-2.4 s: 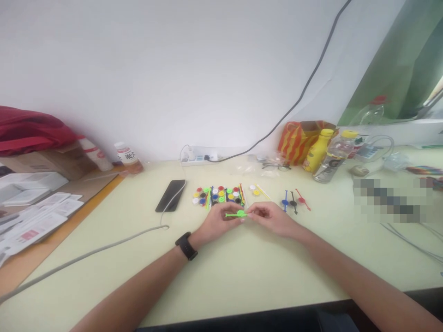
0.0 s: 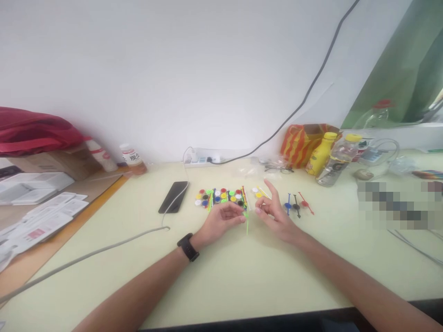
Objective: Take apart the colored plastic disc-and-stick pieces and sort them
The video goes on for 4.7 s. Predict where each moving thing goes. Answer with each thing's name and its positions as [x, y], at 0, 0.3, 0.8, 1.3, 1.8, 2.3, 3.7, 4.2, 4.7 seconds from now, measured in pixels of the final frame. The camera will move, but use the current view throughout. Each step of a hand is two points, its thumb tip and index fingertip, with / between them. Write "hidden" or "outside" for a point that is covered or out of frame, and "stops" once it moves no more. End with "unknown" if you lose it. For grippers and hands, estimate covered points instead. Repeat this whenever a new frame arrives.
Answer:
right hand: [258, 211]/[262, 184] [259, 210]/[266, 232] [252, 218]/[257, 217] [253, 215]/[250, 203] [258, 209]/[257, 186] [253, 218]/[261, 223] [276, 214]/[281, 216] [293, 206]/[289, 203] [269, 210]/[267, 208]

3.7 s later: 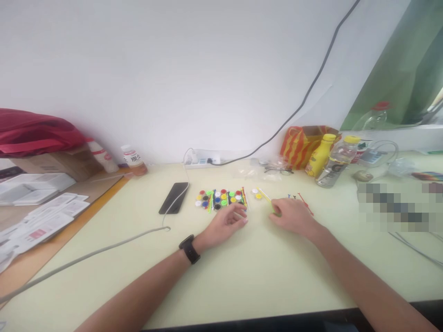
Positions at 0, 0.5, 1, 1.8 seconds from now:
left hand: [248, 222]/[248, 212] [249, 224]/[249, 214] [249, 225]/[250, 217] [250, 225]/[250, 223]
right hand: [275, 215]/[281, 216] [292, 206]/[288, 203] [269, 211]/[266, 208] [278, 201]/[272, 202]

